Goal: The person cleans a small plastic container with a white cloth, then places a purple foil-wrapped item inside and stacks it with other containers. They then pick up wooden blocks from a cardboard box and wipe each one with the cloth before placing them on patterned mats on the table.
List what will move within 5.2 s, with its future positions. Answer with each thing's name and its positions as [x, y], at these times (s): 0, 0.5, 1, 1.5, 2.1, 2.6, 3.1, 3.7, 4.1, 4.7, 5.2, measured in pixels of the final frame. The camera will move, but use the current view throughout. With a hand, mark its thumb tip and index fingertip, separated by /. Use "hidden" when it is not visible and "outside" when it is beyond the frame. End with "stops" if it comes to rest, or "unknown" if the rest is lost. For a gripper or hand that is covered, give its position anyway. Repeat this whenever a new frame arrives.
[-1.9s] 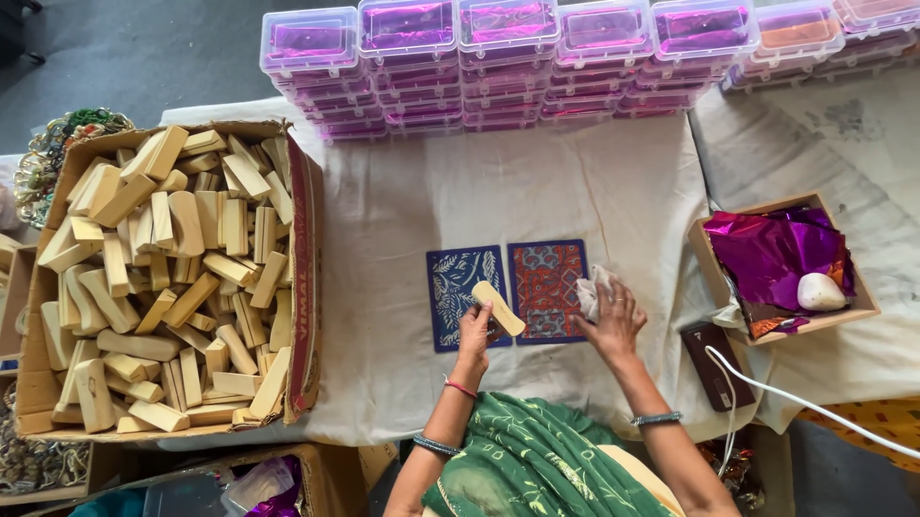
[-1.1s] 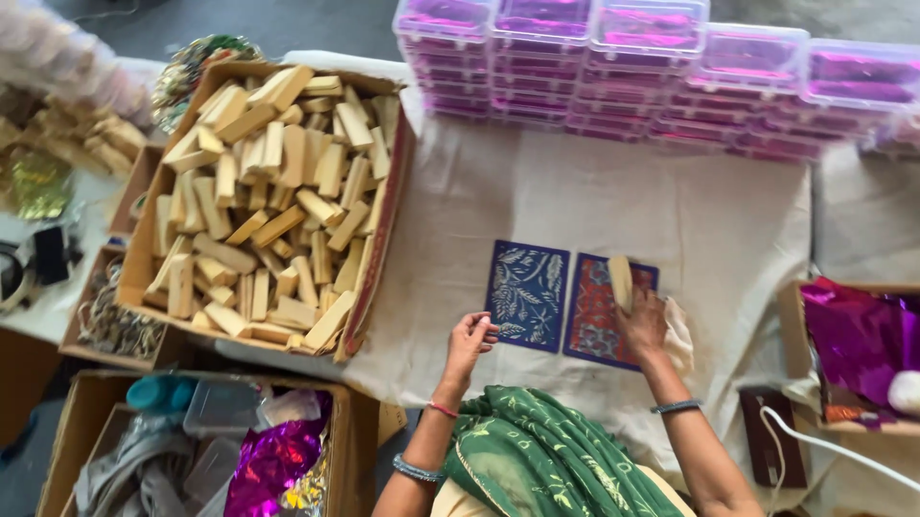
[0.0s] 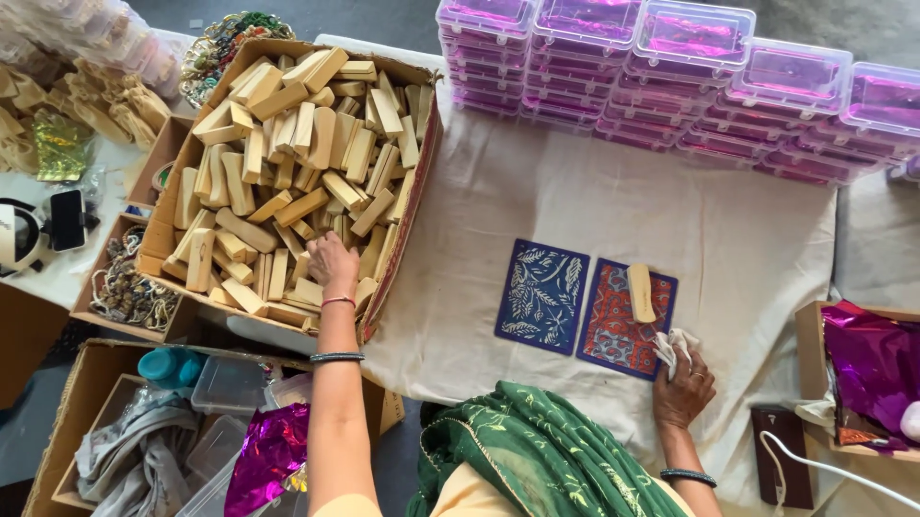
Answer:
grooved wooden block: hidden hidden [320, 237] [536, 271] [557, 284] [550, 288] [555, 281] [558, 284] [553, 285] stops
white cloth: [674, 352] [674, 351] [678, 353] [684, 353] [630, 326] [557, 270] [550, 294] [554, 295] [570, 259] [578, 279] [572, 271]
left hand: [353, 249]/[334, 241] [346, 256]/[332, 244] [331, 245]/[316, 243] [538, 279]/[527, 269] [544, 311]/[540, 292] [545, 311]/[538, 298] [535, 306]/[535, 297] [541, 311]/[539, 299] [546, 310]/[539, 296] [540, 300]/[533, 295] [540, 300]/[532, 295]
right hand: [665, 363]/[677, 344] [659, 357]/[678, 345] [666, 359]/[681, 350] [670, 359]/[687, 348] [622, 340]/[636, 327] [562, 289]/[555, 271] [549, 312]/[539, 300] [561, 312]/[547, 302] [570, 277]/[561, 262] [577, 295]/[576, 276] [573, 291]/[557, 270]

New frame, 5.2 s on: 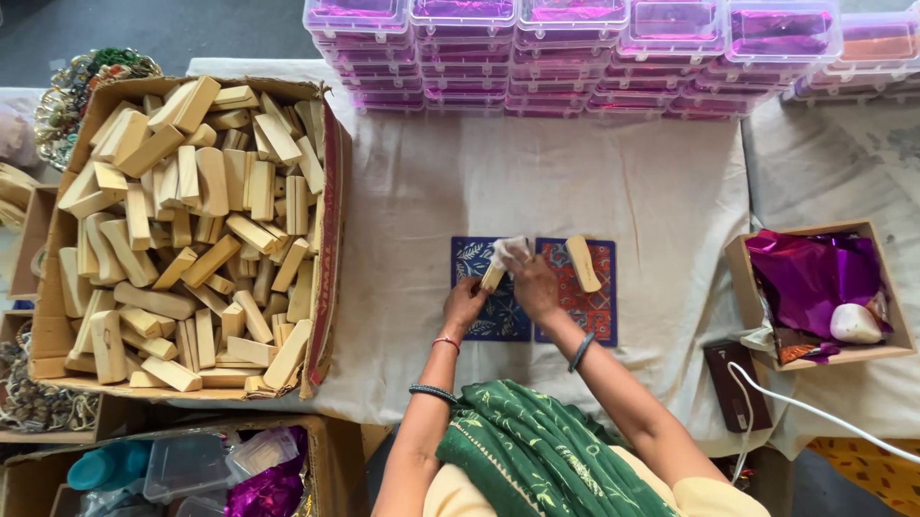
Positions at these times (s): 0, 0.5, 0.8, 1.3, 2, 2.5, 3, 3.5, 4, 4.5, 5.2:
white cloth: [512, 254] [513, 290] [543, 271] [536, 270] [505, 282] [504, 279] [528, 259] [501, 278] [520, 267] [513, 281] [510, 279]
left hand: [490, 285]/[481, 282] [494, 294]/[486, 279] [494, 289]/[487, 276] [506, 301]/[496, 287] [491, 289]/[490, 278] [491, 291]/[488, 280] [478, 269]/[485, 276] [472, 267]/[486, 276] [495, 282]/[501, 308] [501, 291]/[495, 291] [496, 295]/[495, 287]
right hand: [518, 272]/[498, 254] [518, 312]/[505, 298] [550, 292]/[538, 270] [537, 295]/[525, 268] [503, 308]/[488, 292] [508, 301]/[490, 288] [528, 284]/[522, 257] [508, 303]/[487, 275] [524, 280]/[521, 253] [524, 308]/[505, 289] [518, 301]/[498, 283]

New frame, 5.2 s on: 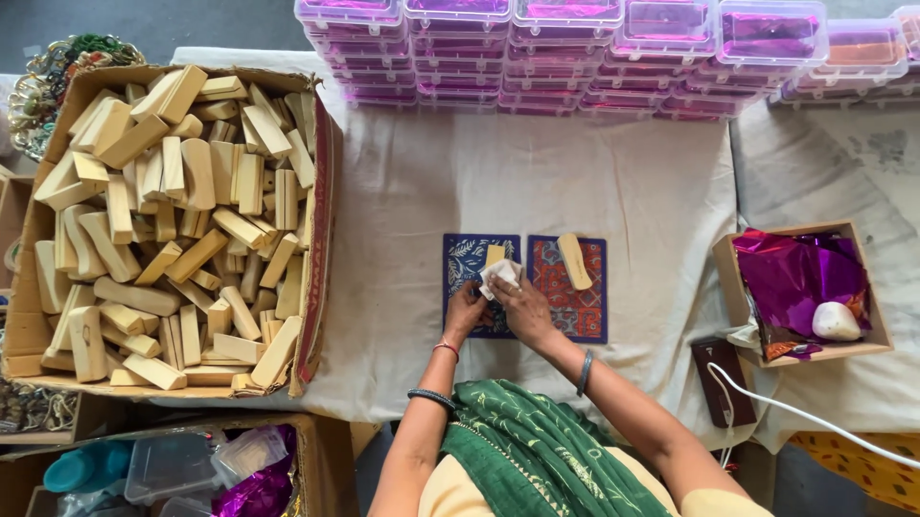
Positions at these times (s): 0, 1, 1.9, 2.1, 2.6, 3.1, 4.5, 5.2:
white cloth: [500, 279] [539, 292] [541, 293] [542, 293] [537, 278] [505, 239] [527, 307] [527, 309]
left hand: [487, 295]/[485, 287] [503, 283]/[476, 271] [503, 287]/[488, 281] [506, 277]/[491, 270] [510, 286]/[484, 254] [502, 284]/[488, 261] [498, 310]/[482, 286] [479, 295]/[477, 302]
right hand: [509, 301]/[488, 283] [546, 319]/[532, 296] [544, 317]/[534, 296] [545, 317]/[535, 296] [546, 300]/[534, 279] [511, 260]/[495, 241] [537, 329]/[520, 312] [531, 330]/[521, 311]

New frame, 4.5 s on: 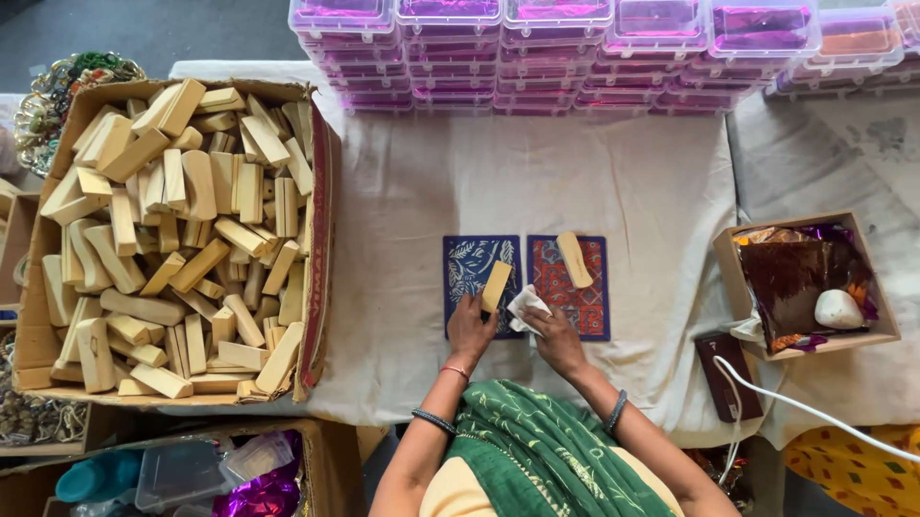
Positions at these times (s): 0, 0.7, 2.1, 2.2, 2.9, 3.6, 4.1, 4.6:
white cloth: [526, 309] [527, 310] [490, 258] [492, 254] [557, 323] [542, 273] [528, 271] [513, 287]
left hand: [498, 312]/[482, 289] [478, 298]/[477, 305] [482, 313]/[478, 298] [481, 313]/[477, 297] [483, 303]/[492, 254] [499, 307]/[485, 297] [500, 306]/[487, 301] [496, 295]/[485, 296]
right hand: [537, 331]/[519, 314] [531, 332]/[520, 313] [500, 280]/[478, 259] [499, 273]/[478, 258] [563, 342]/[553, 323] [546, 296]/[538, 276] [531, 294]/[516, 273] [513, 314]/[499, 292]

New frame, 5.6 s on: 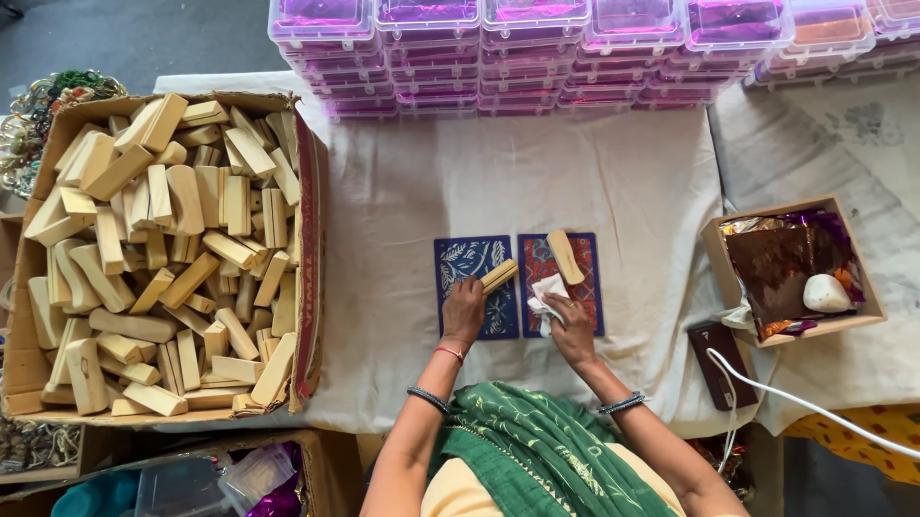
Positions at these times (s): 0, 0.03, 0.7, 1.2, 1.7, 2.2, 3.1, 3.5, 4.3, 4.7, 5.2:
white cloth: [548, 297] [548, 294] [494, 289] [494, 293] [511, 274] [529, 265] [523, 266] [487, 288] [496, 280] [507, 274] [518, 266]
right hand: [553, 317]/[542, 298] [551, 314]/[541, 294] [494, 318]/[480, 300] [499, 315]/[481, 300] [514, 296]/[498, 278] [526, 288]/[515, 266] [527, 286]/[515, 269] [494, 311]/[476, 294] [504, 300]/[485, 288] [511, 297]/[497, 282] [522, 286]/[508, 268]

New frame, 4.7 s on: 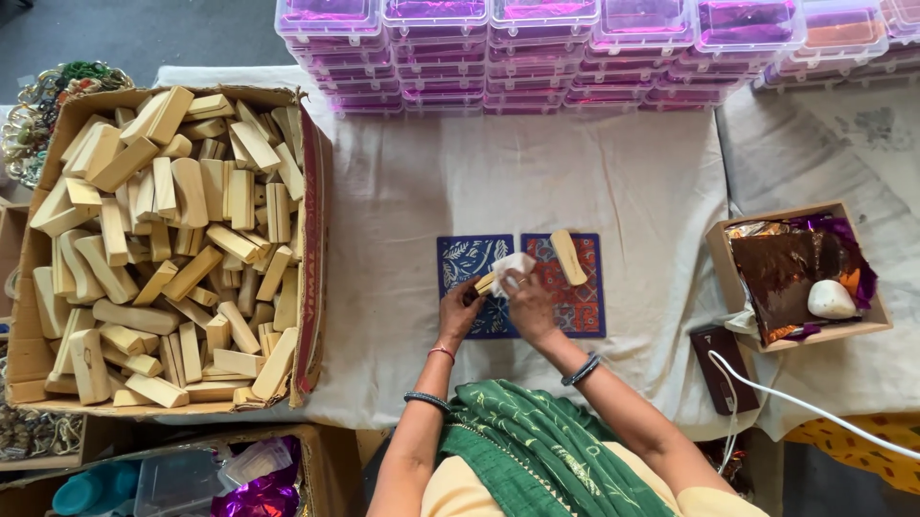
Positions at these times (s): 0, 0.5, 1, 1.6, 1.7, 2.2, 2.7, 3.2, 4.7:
grooved wooden block: [494, 279] [496, 277] [497, 277] [494, 279] [494, 278] [494, 284] [522, 284] [516, 276] [501, 303]
white cloth: [512, 271] [523, 263] [489, 280] [518, 263] [520, 264] [514, 287] [542, 280] [519, 267] [527, 297]
left hand: [485, 299]/[480, 277] [486, 298]/[481, 277] [481, 296]/[479, 280] [485, 298]/[479, 278] [485, 299]/[479, 278] [487, 292]/[477, 277] [521, 295]/[520, 271] [514, 285]/[515, 275] [511, 326]/[486, 293]
right hand: [515, 294]/[501, 279] [527, 283]/[513, 265] [493, 303]/[474, 287] [510, 282]/[511, 253] [508, 281]/[511, 254] [517, 289]/[525, 279] [545, 283]/[547, 267] [520, 261]/[527, 258] [527, 295]/[532, 290]

